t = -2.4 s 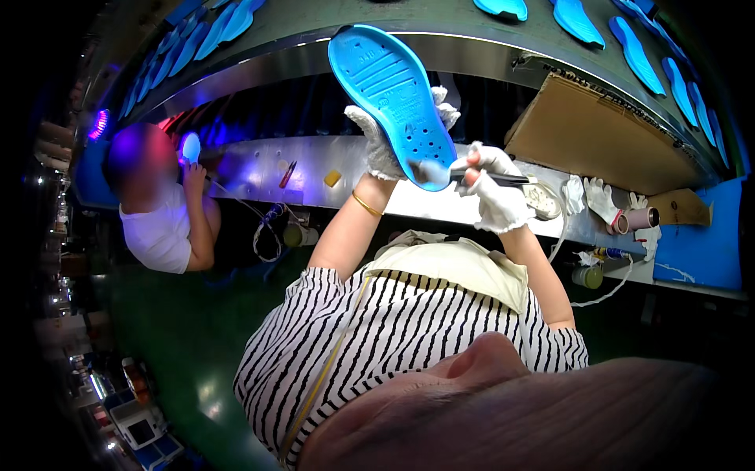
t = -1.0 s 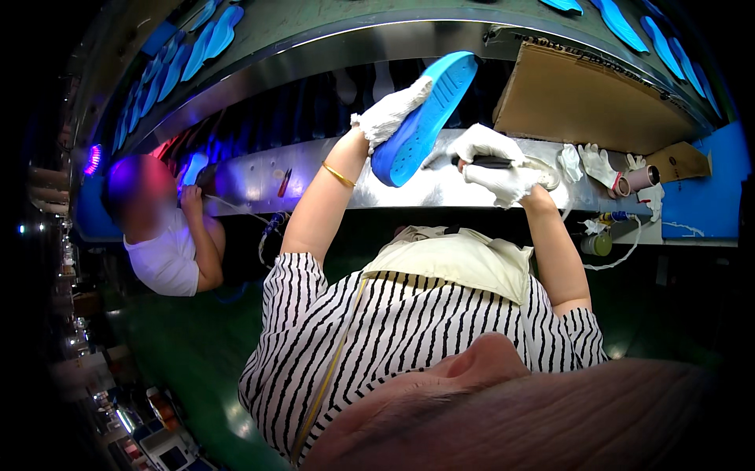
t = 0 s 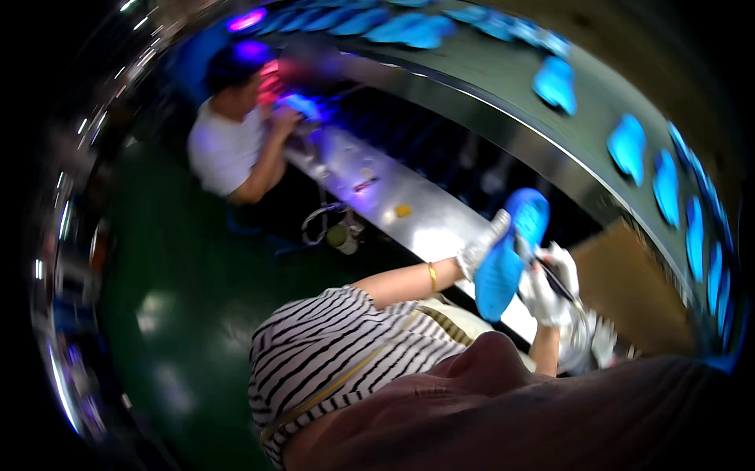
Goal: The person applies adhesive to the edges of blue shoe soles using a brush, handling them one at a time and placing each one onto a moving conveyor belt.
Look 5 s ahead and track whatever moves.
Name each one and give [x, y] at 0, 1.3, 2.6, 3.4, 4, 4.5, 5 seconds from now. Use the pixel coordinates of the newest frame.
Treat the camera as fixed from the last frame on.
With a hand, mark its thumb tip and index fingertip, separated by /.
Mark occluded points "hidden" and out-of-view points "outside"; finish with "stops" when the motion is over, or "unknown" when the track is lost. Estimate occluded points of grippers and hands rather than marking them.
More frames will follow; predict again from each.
blue shoe sole: [511, 253] [516, 229] [524, 206] [535, 250] [534, 231] [523, 229] [522, 234]
black-handled glue brush with hose: [544, 270] [545, 285] [512, 308] [524, 290] [546, 295] [532, 286] [514, 291]
left hand: [501, 213]/[531, 234] [478, 209]/[534, 235] [497, 180]/[540, 213] [538, 219]/[537, 247] [524, 201]/[548, 236] [507, 207]/[540, 234] [507, 215]/[536, 243]
right hand: [537, 266]/[543, 261] [535, 279]/[543, 276] [498, 309]/[505, 301] [512, 297]/[518, 288] [535, 294]/[540, 287] [524, 285]/[531, 284] [508, 283]/[514, 281]

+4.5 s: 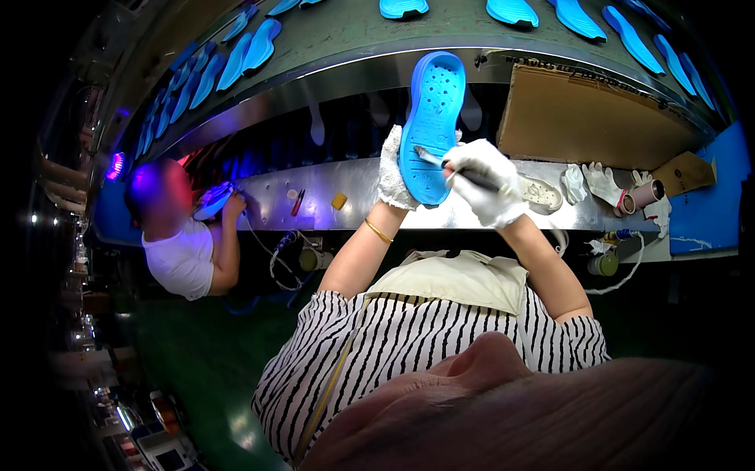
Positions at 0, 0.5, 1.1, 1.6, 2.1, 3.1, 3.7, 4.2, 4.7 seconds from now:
blue shoe sole: [432, 127] [436, 131] [443, 156] [429, 135] [370, 14] stops
blue shoe sole: [261, 46] [261, 46] [261, 46] [261, 46] [261, 46] [261, 46] [258, 71] [407, 189] [471, 186]
black-handled glue brush with hose: [460, 171] [444, 189] [494, 125] [467, 149] [484, 155] [444, 165] [448, 172] [511, 179] [506, 155]
left hand: [391, 125]/[442, 119] [398, 131]/[447, 129] [401, 143]/[448, 148] [386, 136]/[413, 113] [323, 26]/[368, 12] [242, 74]/[230, 64] [219, 85]/[228, 71] [360, 120]/[417, 120] [426, 137]/[476, 134]
right hand: [453, 176]/[456, 170] [434, 186]/[434, 181] [484, 129]/[489, 123] [467, 152]/[462, 151] [481, 164]/[479, 158] [438, 172]/[440, 163] [444, 180]/[443, 175] [506, 181]/[512, 172] [490, 153]/[500, 136]

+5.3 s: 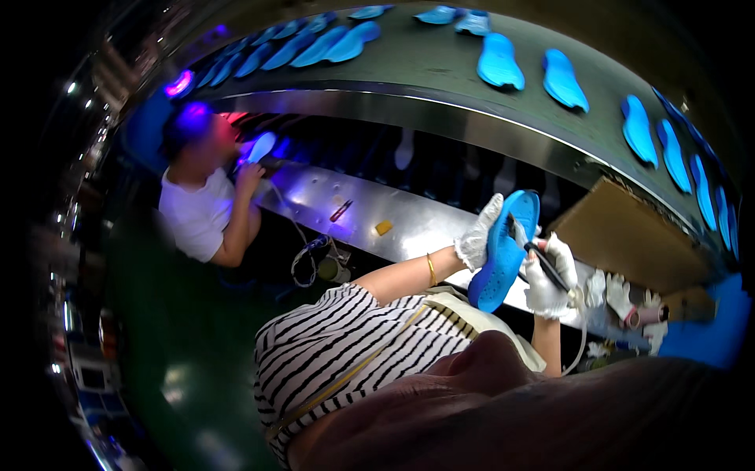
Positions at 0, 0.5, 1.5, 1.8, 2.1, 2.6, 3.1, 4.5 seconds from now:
blue shoe sole: [505, 251] [501, 243] [515, 188] [532, 214] [521, 223] [519, 223] [485, 223] [514, 206]
black-handled glue brush with hose: [538, 254] [523, 275] [525, 267] [530, 269] [521, 279] [540, 267] [555, 259] [549, 247]
left hand: [493, 190]/[531, 215] [487, 222]/[508, 237] [470, 181]/[537, 187] [510, 198]/[540, 208] [535, 198]/[534, 210] [536, 195]/[536, 210] [477, 188]/[504, 212] [465, 188]/[522, 198]
right hand: [529, 257]/[538, 245] [514, 273]/[521, 269] [516, 275]/[520, 266] [522, 279]/[527, 272] [516, 284]/[517, 277] [532, 275]/[534, 268] [545, 258]/[554, 250] [537, 246]/[542, 240]

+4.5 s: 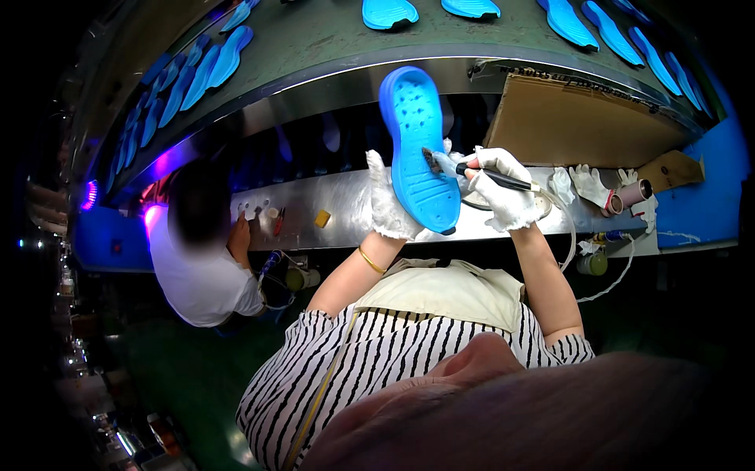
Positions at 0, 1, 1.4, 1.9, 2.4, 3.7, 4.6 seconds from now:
blue shoe sole: [419, 148] [399, 112] [402, 114] [442, 136] [448, 157] [431, 156] [428, 165]
black-handled glue brush with hose: [481, 174] [461, 191] [464, 212] [446, 204] [484, 191] [467, 188] [481, 192]
left hand: [364, 152]/[433, 133] [348, 125]/[415, 106] [349, 119]/[420, 107] [402, 110]/[443, 125] [426, 124]/[450, 148] [387, 151]/[439, 148] [389, 155]/[432, 157]
right hand: [467, 178]/[470, 170] [453, 201]/[453, 189] [459, 222]/[460, 211] [446, 218]/[443, 208] [479, 205]/[473, 195] [452, 195]/[454, 184] [473, 197]/[473, 189]

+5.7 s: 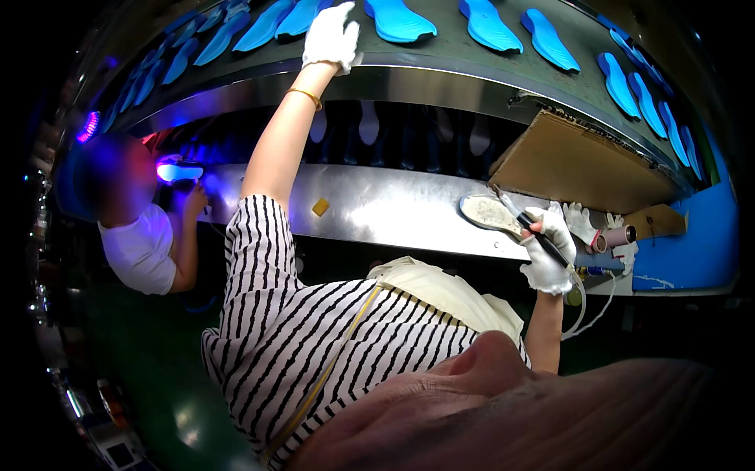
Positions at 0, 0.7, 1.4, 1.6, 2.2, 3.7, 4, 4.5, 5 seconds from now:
blue shoe sole: [300, 15] [300, 15] [313, 19] [295, 38] [436, 214] [432, 179] [418, 158] [441, 148] [459, 167]
black-handled glue brush with hose: [528, 224] [507, 215] [505, 203] [509, 205] [500, 199] [477, 225] [478, 223] [472, 226] [469, 229]
left hand: [350, 24]/[347, 5] [260, 45]/[263, 35] [302, 50]/[299, 39] [217, 39]/[243, 23] [391, 152]/[453, 167] [382, 165]/[450, 167] [353, 153]/[447, 137] [383, 144]/[465, 135] [462, 131]/[470, 146]
right hand: [524, 232]/[532, 228] [497, 221]/[506, 216] [501, 205]/[509, 196] [505, 204]/[510, 194] [495, 199]/[501, 188] [466, 232]/[471, 225] [465, 232]/[470, 226] [464, 237]/[467, 223] [467, 239]/[467, 231]

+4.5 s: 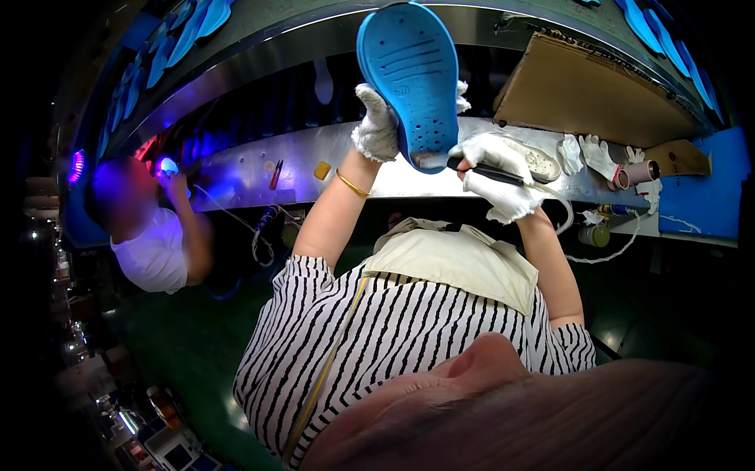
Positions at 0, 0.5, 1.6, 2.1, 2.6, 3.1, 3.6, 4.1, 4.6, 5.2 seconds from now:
blue shoe sole: [413, 86] [445, 104] [388, 136] [457, 155] [438, 130] [437, 112] [438, 75] [437, 70] [442, 69] [473, 116]
black-handled glue brush with hose: [471, 167] [468, 171] [499, 142] [508, 129] [472, 169] [495, 157] [491, 158] [478, 168] [483, 177] [485, 160]
left hand: [348, 94]/[447, 68] [441, 64]/[461, 80] [366, 91]/[415, 104] [435, 117]/[470, 121] [406, 95]/[457, 98] [383, 94]/[452, 88] [382, 84]/[447, 69] [383, 71]/[451, 60] [388, 58]/[458, 63] [451, 78]/[471, 102]
right hand: [464, 180]/[465, 165] [466, 183]/[466, 174] [490, 149]/[496, 136] [490, 130]/[499, 120] [467, 165]/[469, 146] [481, 158]/[482, 147] [475, 163]/[477, 154] [472, 171]/[473, 160] [473, 184]/[474, 172] [478, 173]/[475, 164]

